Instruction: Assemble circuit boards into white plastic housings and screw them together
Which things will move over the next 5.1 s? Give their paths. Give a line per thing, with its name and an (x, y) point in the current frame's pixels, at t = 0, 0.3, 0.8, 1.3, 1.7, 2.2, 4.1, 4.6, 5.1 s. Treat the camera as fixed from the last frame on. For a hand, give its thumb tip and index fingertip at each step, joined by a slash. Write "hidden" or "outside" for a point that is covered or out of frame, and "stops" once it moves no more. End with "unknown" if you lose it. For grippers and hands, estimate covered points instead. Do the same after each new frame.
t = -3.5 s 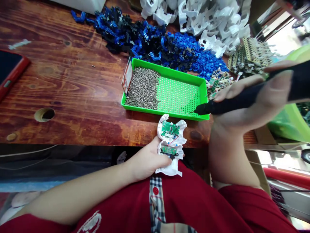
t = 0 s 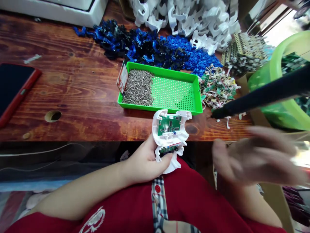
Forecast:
left hand: (176, 154)/(177, 134) (175, 156)/(178, 130) (174, 153)/(172, 128) (167, 155)/(173, 139) (166, 156)/(170, 143) (166, 159)/(174, 140) unknown
right hand: (196, 146)/(193, 142) (187, 154)/(178, 149) (179, 145)/(171, 138) (176, 145)/(169, 141) (179, 146)/(172, 142) (179, 145)/(174, 142) (271, 96)/(273, 95) (270, 95)/(275, 91) (271, 140)/(283, 121)

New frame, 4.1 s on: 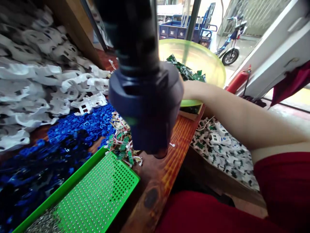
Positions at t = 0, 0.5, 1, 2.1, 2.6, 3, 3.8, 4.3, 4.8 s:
wide green circuit board: hidden hidden (202, 155) (142, 208) (146, 208) outside outside outside outside
right hand: (174, 97)/(174, 93) (171, 100)/(171, 93) (202, 165)/(189, 147) (159, 223)/(153, 224) (161, 219)/(155, 217) outside outside outside outside

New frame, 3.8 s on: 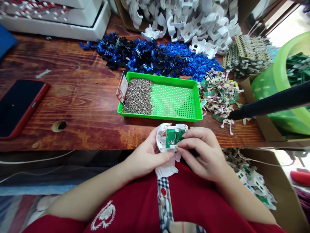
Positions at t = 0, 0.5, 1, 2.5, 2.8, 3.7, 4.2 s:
white plastic housing: (169, 150) (168, 149) (164, 148) (142, 153) (142, 153) (154, 143) (159, 147)
wide green circuit board: (174, 137) (170, 136) (165, 135) (145, 135) (144, 134) (153, 126) (158, 131)
small blue plastic button: hidden hidden hidden hidden hidden (154, 147) (158, 152)
left hand: (176, 154)/(171, 126) (174, 151)/(172, 132) (165, 138)/(163, 126) (145, 145)/(148, 135) (139, 158)/(149, 137) (152, 149)/(158, 127) (164, 165)/(165, 138)
right hand: (182, 150)/(181, 146) (176, 148)/(173, 144) (183, 141)/(191, 124) (189, 72)/(195, 69) (188, 69)/(193, 69) (160, 155)/(157, 147) (208, 123)/(207, 116)

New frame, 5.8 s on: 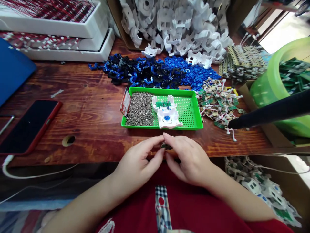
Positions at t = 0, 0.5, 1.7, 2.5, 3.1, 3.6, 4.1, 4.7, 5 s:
narrow green circuit board with wires: (165, 146) (166, 146) (178, 142) (178, 142) (168, 150) (168, 152) (164, 152) stops
black plastic bracket: hidden hidden hidden (166, 153) (165, 155) (166, 159) stops
left hand: (163, 153)/(168, 138) (157, 152)/(160, 142) (170, 77)/(173, 76) (164, 161)/(168, 157) (164, 158)/(165, 149) (164, 157)/(165, 150) (164, 155)/(168, 144) (163, 154)/(165, 143) (164, 155)/(168, 145)
right hand: (169, 156)/(164, 136) (175, 153)/(173, 144) (186, 148)/(182, 144) (184, 149)/(183, 142) (178, 158)/(172, 149) (177, 161)/(171, 153) (173, 160)/(167, 154) (170, 159)/(165, 151) (170, 159)/(167, 151)

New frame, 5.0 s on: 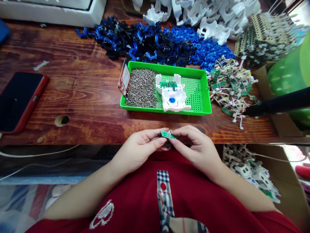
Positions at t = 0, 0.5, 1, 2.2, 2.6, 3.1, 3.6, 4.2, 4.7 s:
white plastic housing: (171, 93) (171, 93) (171, 93) (167, 100) (167, 106) (160, 115) (165, 119) (167, 123) (169, 126)
wide green circuit board: (168, 85) (168, 85) (168, 85) (164, 87) (165, 91) (160, 100) (164, 103) (167, 106) (170, 110)
small blue plastic button: (172, 100) (172, 100) (172, 100) (165, 105) hidden hidden hidden hidden hidden
narrow green circuit board with wires: (168, 135) (167, 135) (167, 133) (173, 92) (169, 111) (157, 125) (165, 128) (166, 133) (167, 137)
black plastic bracket: (167, 142) (167, 142) (167, 140) (171, 96) (170, 119) (157, 130) (166, 133) (168, 137) (168, 141)
left hand: (168, 139)/(171, 129) (167, 138)/(172, 129) (167, 135)/(169, 128) (172, 103)/(179, 106) (171, 128)/(173, 105) (162, 130)/(162, 107) (166, 133)/(169, 118) (167, 137)/(172, 121) (167, 142)/(172, 128)
right hand: (174, 143)/(170, 135) (176, 143)/(170, 137) (171, 149)/(171, 132) (177, 99)/(175, 90) (178, 128)/(172, 108) (174, 142)/(163, 122) (181, 133)/(176, 124) (177, 137)/(176, 134) (175, 142)/(171, 129)

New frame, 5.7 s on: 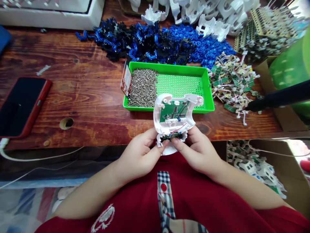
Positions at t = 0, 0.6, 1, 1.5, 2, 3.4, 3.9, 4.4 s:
dark electric screwdriver: (286, 96) (286, 96) (286, 96) (286, 96) (286, 96) (286, 96) (286, 96) (285, 72)
white plastic housing: (173, 126) (171, 122) (171, 124) (171, 123) (176, 124) (169, 126) (170, 138) (171, 139)
wide green circuit board: (174, 111) (170, 109) (171, 111) (172, 111) (178, 110) (169, 110) (171, 123) (171, 126)
narrow green circuit board with wires: (171, 136) (171, 131) (167, 134) (167, 134) (174, 135) (167, 136) (168, 147) (170, 147)
black plastic bracket: (171, 140) (169, 136) (162, 139) (162, 139) (172, 141) (170, 141) (173, 152) (173, 151)
left hand: (170, 144)/(174, 126) (173, 140)/(175, 125) (167, 151)/(173, 123) (168, 146)/(172, 121) (170, 141)/(174, 126) (173, 139)/(174, 125) (175, 151)/(176, 141) (181, 152)/(183, 150)
right hand: (174, 142)/(171, 127) (180, 147)/(176, 139) (169, 150)/(167, 143) (169, 150)/(165, 143) (192, 147)/(194, 142) (177, 143)/(172, 134) unknown

